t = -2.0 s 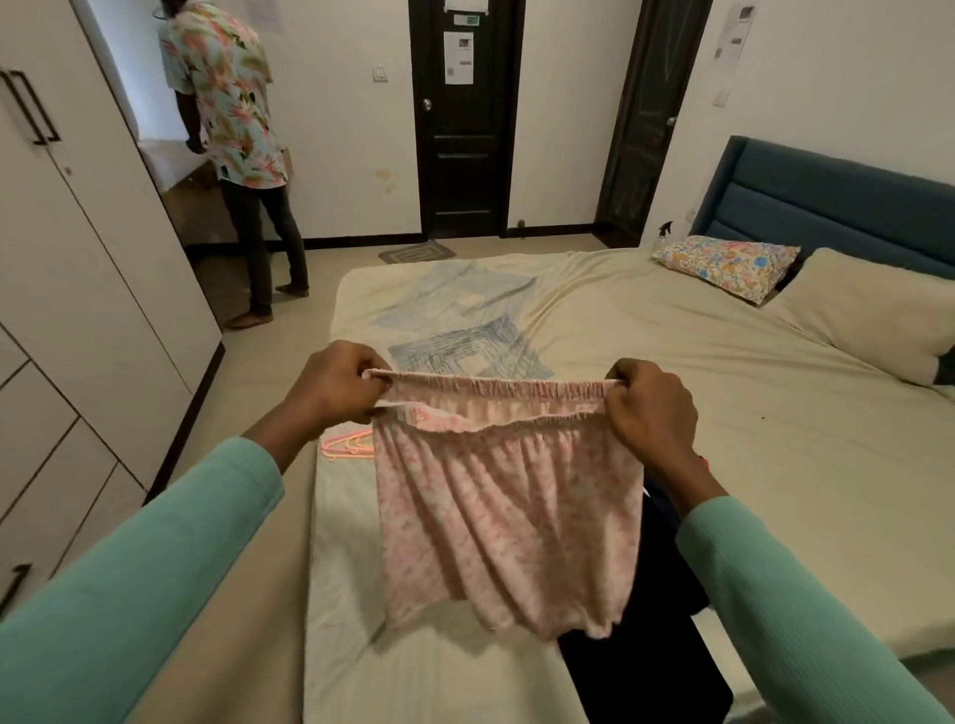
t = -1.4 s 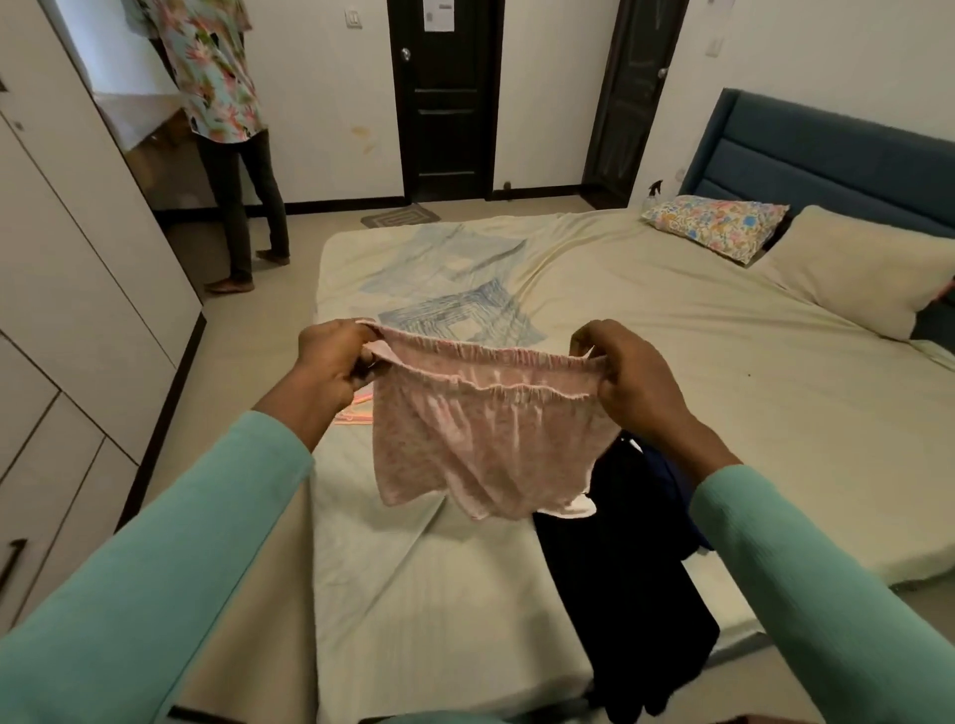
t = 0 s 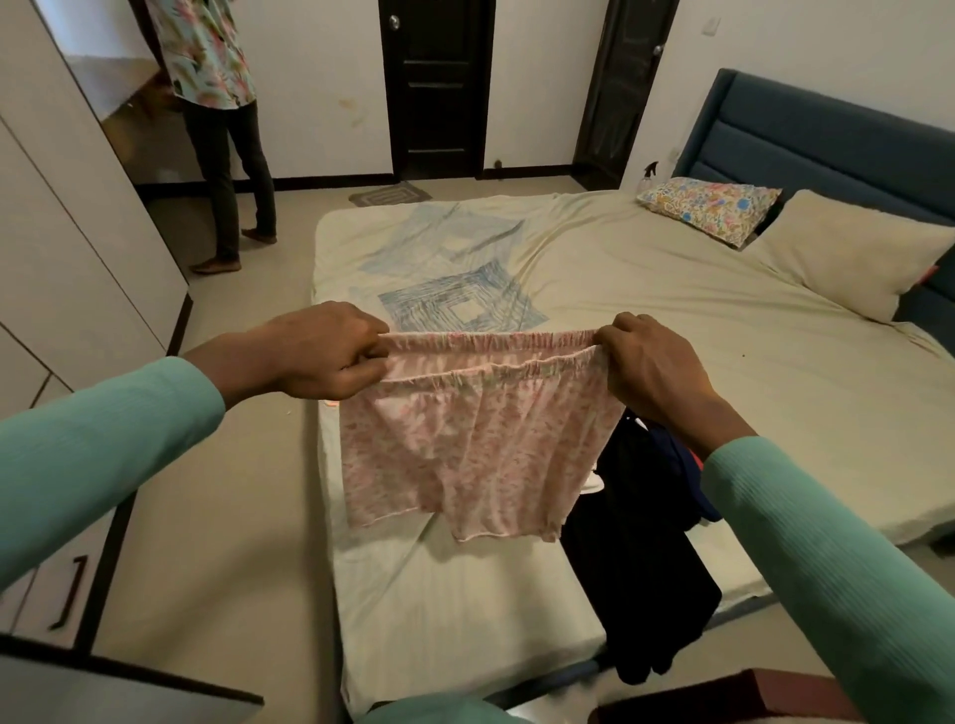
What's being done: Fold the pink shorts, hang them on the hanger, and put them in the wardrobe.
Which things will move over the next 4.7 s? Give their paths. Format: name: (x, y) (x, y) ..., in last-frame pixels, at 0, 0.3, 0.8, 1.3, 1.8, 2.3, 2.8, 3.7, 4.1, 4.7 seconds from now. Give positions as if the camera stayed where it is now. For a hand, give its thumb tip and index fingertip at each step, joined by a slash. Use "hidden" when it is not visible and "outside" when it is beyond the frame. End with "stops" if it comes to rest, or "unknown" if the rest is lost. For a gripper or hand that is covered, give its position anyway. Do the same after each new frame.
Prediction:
pink floral shorts: (470, 436) (495, 421) (505, 416) (498, 449) (541, 406) (528, 442) (556, 434) (542, 459) (545, 481) (473, 459)
left hand: (395, 365)/(367, 373) (396, 303)/(380, 309) (418, 343)/(385, 338) (418, 364)/(405, 339) (429, 319)/(411, 295) (484, 321)/(477, 329) (544, 371)/(540, 359) (535, 449)/(528, 417) (513, 393)/(507, 361) (512, 376)/(510, 349)
right hand: (615, 353)/(606, 347) (609, 325)/(651, 355) (660, 337)/(630, 328) (622, 366)/(646, 371) (664, 331)/(662, 346) (590, 338)/(595, 344) (555, 374)/(541, 365) (578, 359)/(569, 379) (622, 345)/(607, 382) (510, 391)/(512, 357)

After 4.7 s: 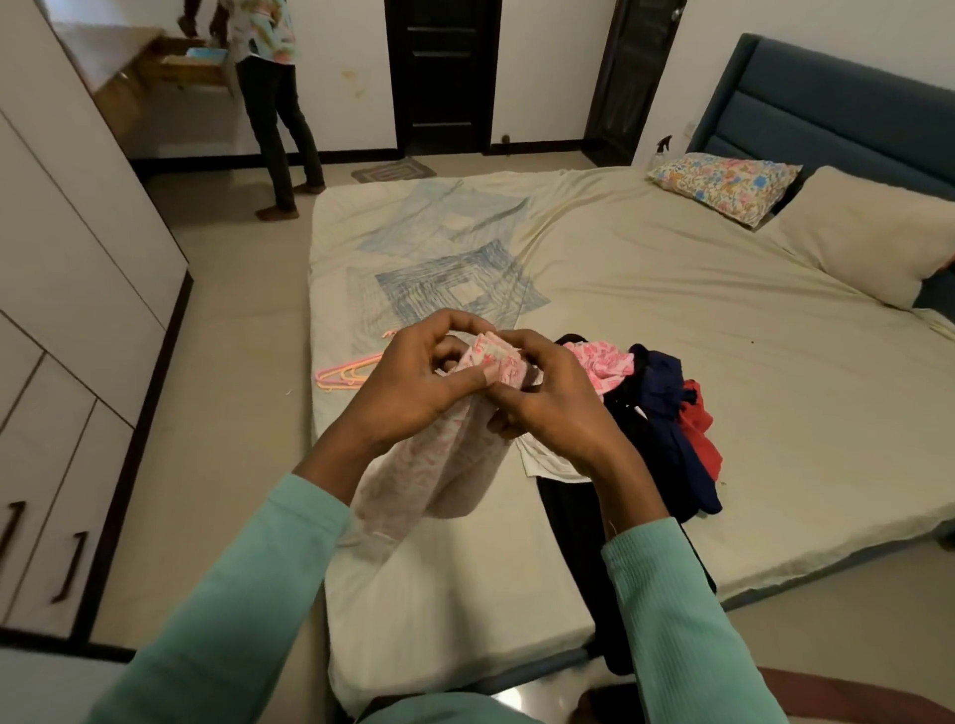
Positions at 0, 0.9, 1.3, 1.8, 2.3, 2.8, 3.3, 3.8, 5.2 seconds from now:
pink floral shorts: (445, 455) (492, 381) (453, 415) (458, 464) (563, 575) (457, 579) (407, 498) (410, 494) (429, 498)
peach plastic hanger: (408, 363) (408, 363) (408, 363) (408, 363) (408, 363) (408, 363) (408, 363) (408, 363) (471, 423)
left hand: (487, 367)/(487, 338) (434, 445)/(433, 397) (366, 394)/(400, 386) (327, 425)/(369, 430) (424, 568)/(441, 564) (361, 537)/(370, 535) (344, 455)/(355, 447) (411, 392)/(412, 381) (469, 446)/(475, 441)
right hand: (487, 383)/(491, 346) (568, 300)/(573, 296) (631, 362)/(629, 360) (635, 429)/(636, 418) (701, 511)/(698, 494) (568, 473)/(571, 459) (477, 418)/(482, 404) (474, 425)/(486, 416) (498, 432)/(498, 426)

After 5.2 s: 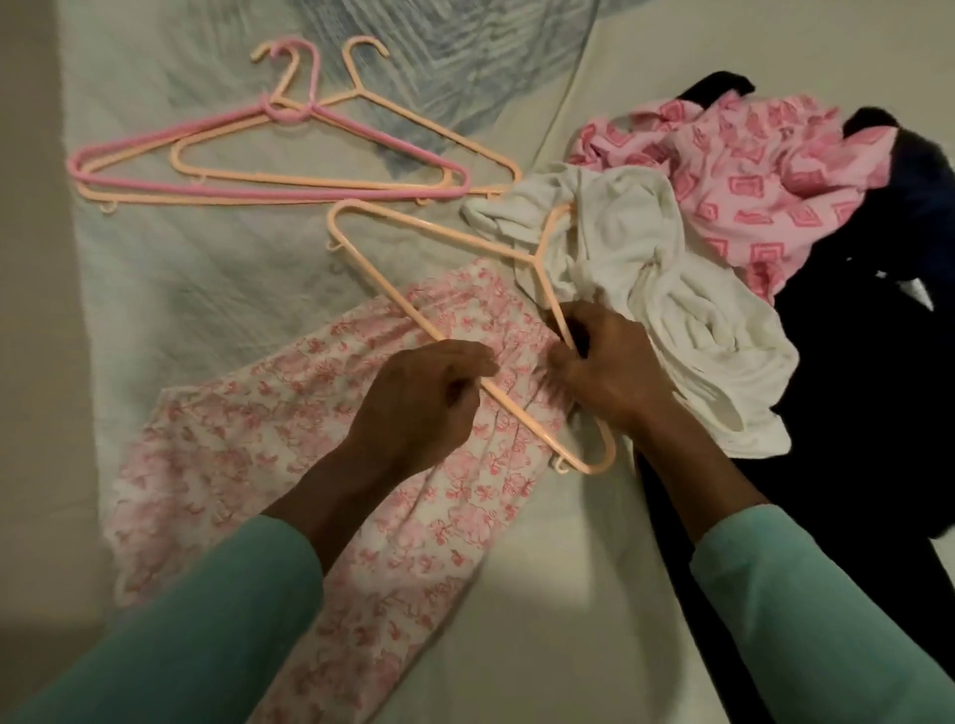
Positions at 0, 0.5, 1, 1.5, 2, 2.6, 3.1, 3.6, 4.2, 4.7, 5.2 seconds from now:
pink floral shorts: (380, 515) (407, 513) (357, 508) (285, 524) (273, 565) (293, 566) (273, 546) (158, 613) hidden hidden hidden
peach plastic hanger: (485, 311) (516, 290) (483, 325) (431, 398) (388, 436) (383, 426) (379, 413) (249, 420) hidden hidden hidden
left hand: (479, 373)/(494, 358) (514, 351)/(539, 326) (353, 527)/(342, 507) (293, 499)/(341, 496) (194, 593)/(183, 563) (262, 383)/(238, 378) (238, 334)/(229, 367) (72, 430)/(107, 414) unknown
right hand: (550, 335)/(546, 316) (571, 327)/(559, 309) (491, 406)/(529, 356) (384, 485)/(402, 444) (434, 520)/(466, 475) (433, 497)/(462, 514) (477, 462)/(481, 521) (389, 474)/(420, 546) unknown

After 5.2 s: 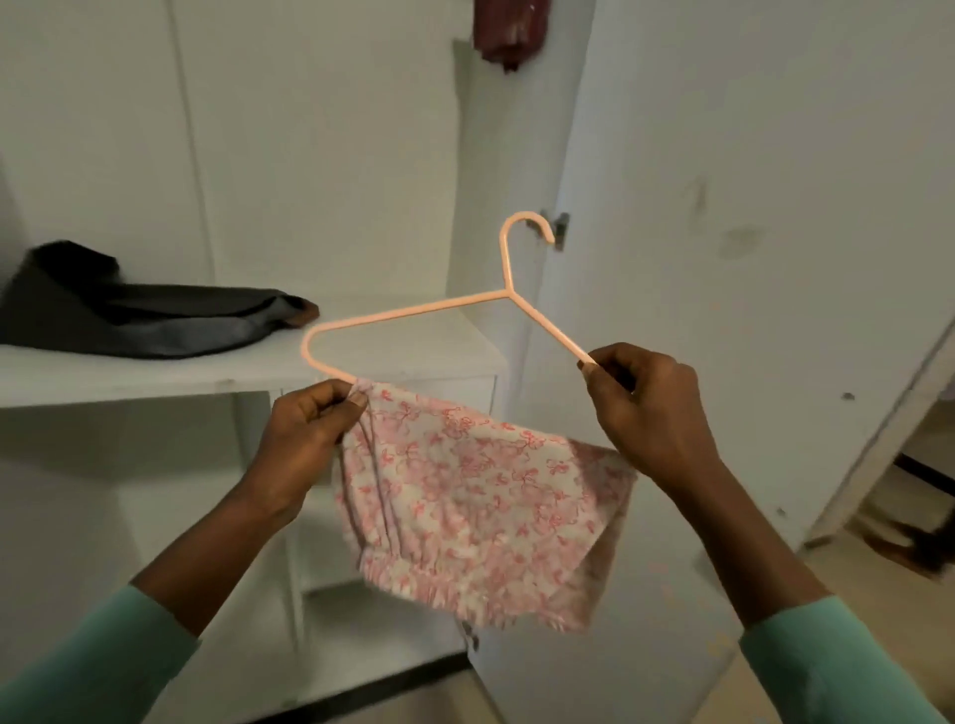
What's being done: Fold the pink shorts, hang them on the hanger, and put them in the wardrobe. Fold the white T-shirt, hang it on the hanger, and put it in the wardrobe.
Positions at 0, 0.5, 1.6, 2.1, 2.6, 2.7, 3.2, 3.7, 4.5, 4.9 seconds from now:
pink floral shorts: (480, 508) (427, 225) outside outside outside (411, 4) hidden hidden hidden hidden
peach plastic hanger: (492, 351) (417, 86) outside outside outside outside hidden hidden hidden hidden
left hand: (356, 389)/(373, 391) (326, 142)/(332, 147) outside (524, 41)/outside (459, 47)/(460, 3) (457, 80)/(460, 36) (473, 304)/(500, 282) outside/(592, 722) outside outside
right hand: (584, 355)/(579, 360) (490, 74)/(506, 94) outside outside outside (482, 18)/outside (502, 324)/(530, 301) outside unknown

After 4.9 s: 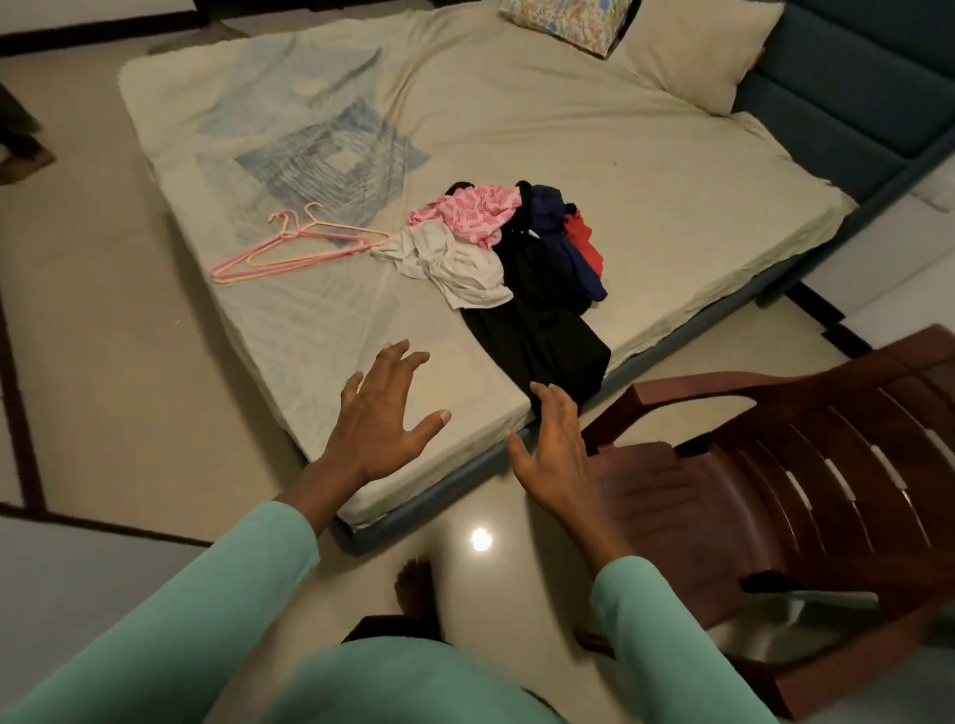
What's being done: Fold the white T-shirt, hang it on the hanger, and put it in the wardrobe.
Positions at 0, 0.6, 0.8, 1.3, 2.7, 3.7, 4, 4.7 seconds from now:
white T-shirt with mountain print: (452, 264) (452, 264) (452, 264) (446, 263) (441, 173) (418, 195) (400, 244) (429, 226)
left hand: (445, 412)/(426, 358) (440, 325)/(425, 300) (448, 301)/(435, 281) (479, 276)/(468, 259) (407, 131)/(417, 129) (380, 110)/(384, 120) (381, 144)/(394, 159) (382, 119)/(386, 130)
right hand: (509, 434)/(536, 382) (490, 338)/(500, 317) (494, 297)/(502, 287) (487, 269)/(486, 264) (454, 82)/(443, 75) (457, 135)/(458, 133) (388, 171)/(387, 136) (462, 181)/(455, 147)

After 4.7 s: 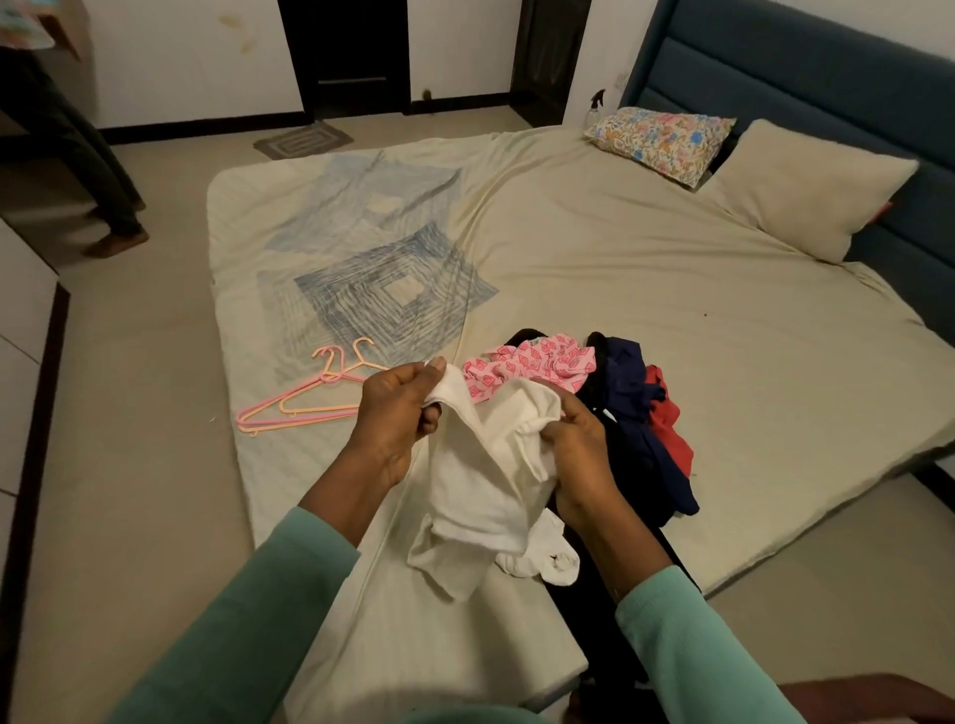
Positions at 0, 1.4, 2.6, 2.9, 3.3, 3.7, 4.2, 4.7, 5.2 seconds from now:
white T-shirt with mountain print: (485, 478) (455, 543) outside outside outside outside (388, 462) (351, 215) (392, 420)
left hand: (442, 363)/(445, 377) (465, 446)/(458, 448) outside outside outside (128, 717)/(158, 717) (179, 222)/(175, 240) (70, 14)/(62, 39) (186, 470)/(188, 491)
right hand: (537, 439)/(532, 391) (501, 348)/(483, 353) (867, 463)/(848, 435) outside/(925, 485) outside (844, 441)/(832, 449) (592, 279)/(591, 260) (580, 105)/(580, 89) (625, 440)/(623, 437)

